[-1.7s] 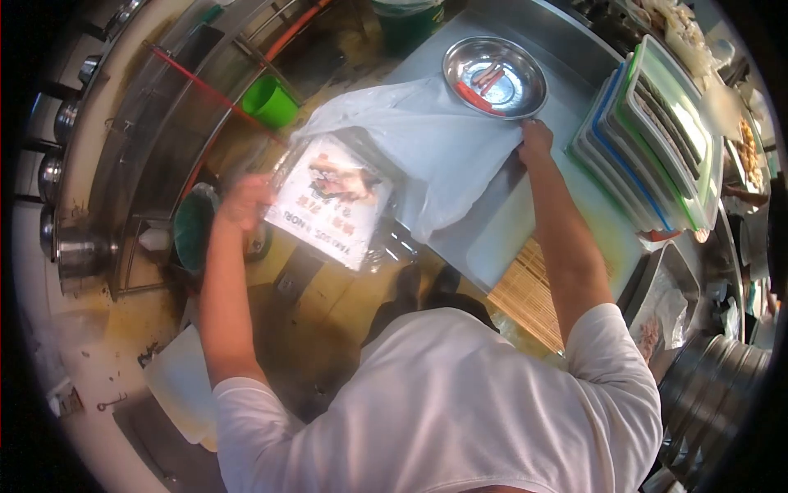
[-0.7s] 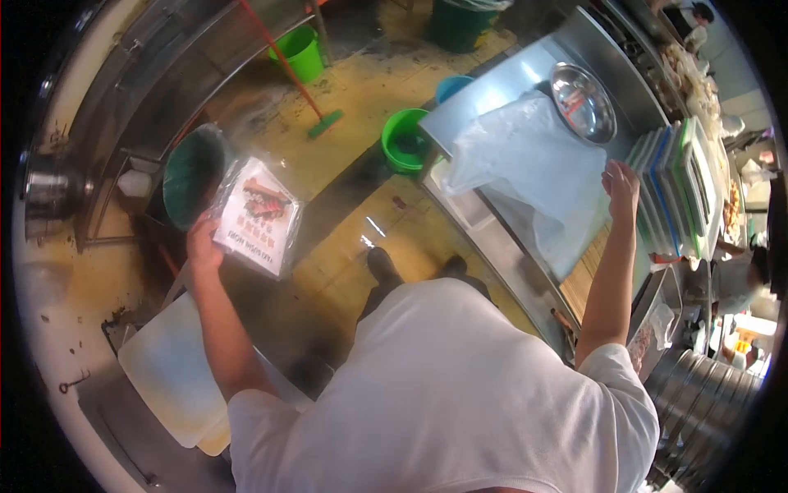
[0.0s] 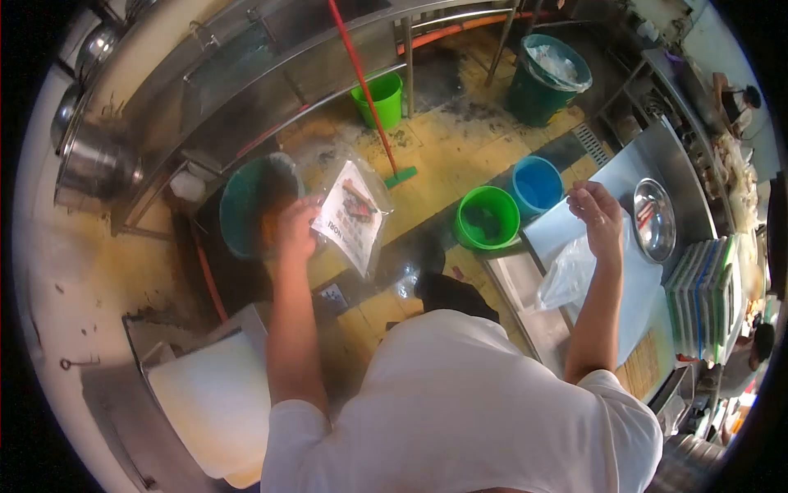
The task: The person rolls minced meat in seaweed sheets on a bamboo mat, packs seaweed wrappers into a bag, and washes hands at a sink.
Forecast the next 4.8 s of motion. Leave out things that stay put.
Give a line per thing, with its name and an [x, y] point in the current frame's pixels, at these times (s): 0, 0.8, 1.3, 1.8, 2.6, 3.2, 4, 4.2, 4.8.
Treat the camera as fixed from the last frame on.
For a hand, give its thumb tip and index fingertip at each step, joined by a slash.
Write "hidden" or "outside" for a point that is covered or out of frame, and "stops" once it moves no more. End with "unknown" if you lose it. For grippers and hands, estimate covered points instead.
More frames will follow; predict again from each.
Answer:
printed clear nori wrapper: [353, 216] [388, 125] [448, 95] [510, 78] [557, 64] stops
red-handled green floor brush: [367, 94] [367, 94] [367, 94] [367, 94] [367, 94] [367, 94] [307, 81] [286, 101] [263, 159]
left hand: [316, 210]/[320, 196] [373, 79]/[379, 73] [444, 45]/[448, 42] [519, 28]/[522, 27] [536, 63]/[532, 65] [406, 92]/[397, 96] [305, 69]/[305, 77] [289, 92]/[287, 100] [265, 157]/[263, 169]
right hand: [584, 189]/[576, 186] [503, 133]/[508, 134] [528, 143]/[530, 150] [549, 158]/[546, 162] [531, 146]/[528, 154] [528, 135]/[524, 140] [499, 113]/[498, 115] [467, 84]/[467, 88] [417, 43]/[418, 46]

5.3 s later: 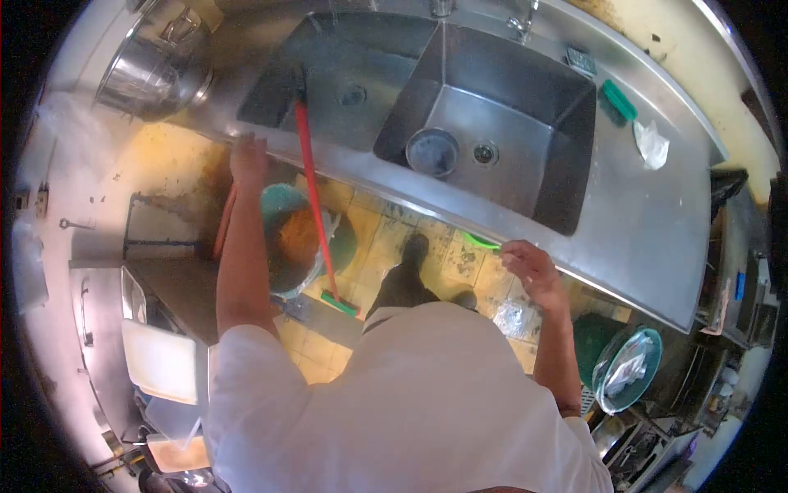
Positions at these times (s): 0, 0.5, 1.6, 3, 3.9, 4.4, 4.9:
left hand: [263, 138]/[253, 134] [339, 33]/[338, 15] [378, 71]/[378, 72] [352, 79]/[355, 70] [472, 96]/[472, 93] [472, 99]/[474, 103] [411, 88]/[409, 78]
right hand: [509, 259]/[507, 253] [457, 176]/[458, 180] [440, 99]/[438, 105] [475, 113]/[471, 113] [450, 90]/[448, 86] [482, 85]/[482, 89] [447, 108]/[445, 107]

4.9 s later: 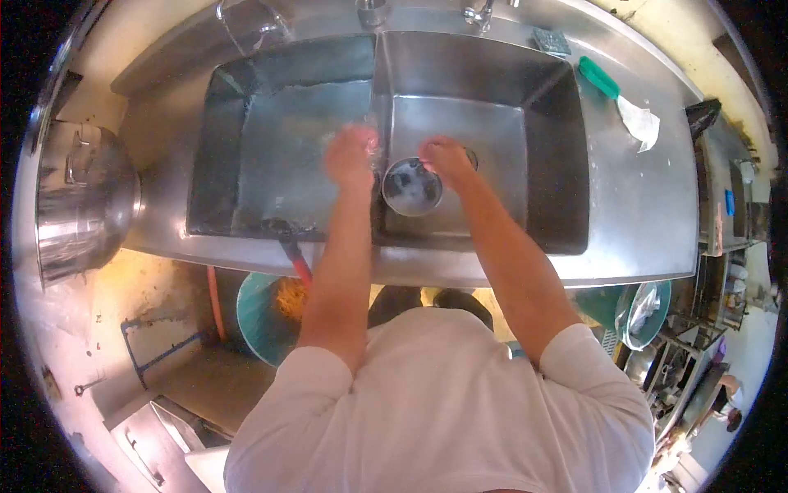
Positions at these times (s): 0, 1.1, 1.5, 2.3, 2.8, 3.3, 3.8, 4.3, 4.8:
left hand: [376, 139]/[367, 125] [462, 145]/[445, 136] [436, 137]/[438, 143] [343, 124]/[344, 122] [433, 123]/[435, 135] [426, 140]/[418, 137] [390, 112]/[393, 122] [356, 111]/[363, 118] [430, 138]/[426, 140]
right hand: [422, 147]/[419, 144] [433, 125]/[429, 134] [418, 167]/[417, 170] [402, 160]/[406, 157] [422, 123]/[416, 125] [417, 135]/[410, 138] [383, 151]/[387, 140] [393, 140]/[394, 156] [412, 127]/[408, 133]

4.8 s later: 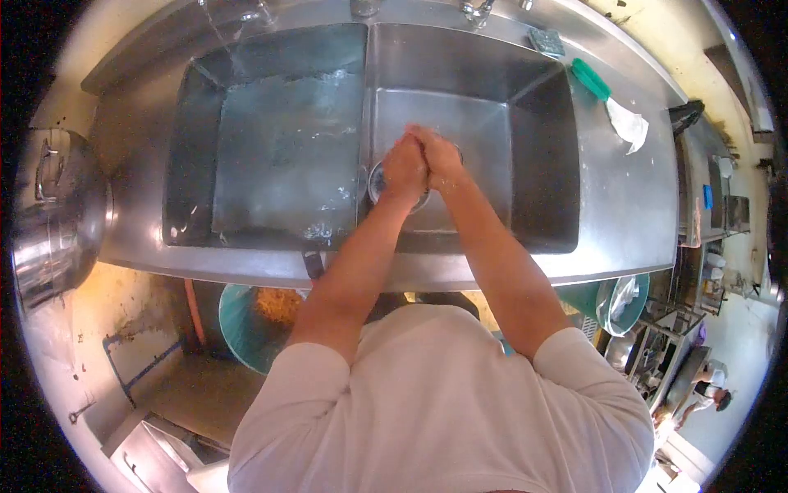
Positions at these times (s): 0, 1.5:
left hand: [428, 138]/[422, 140] [410, 153]/[408, 119]
right hand: [409, 127]/[404, 133] [389, 122]/[389, 128]

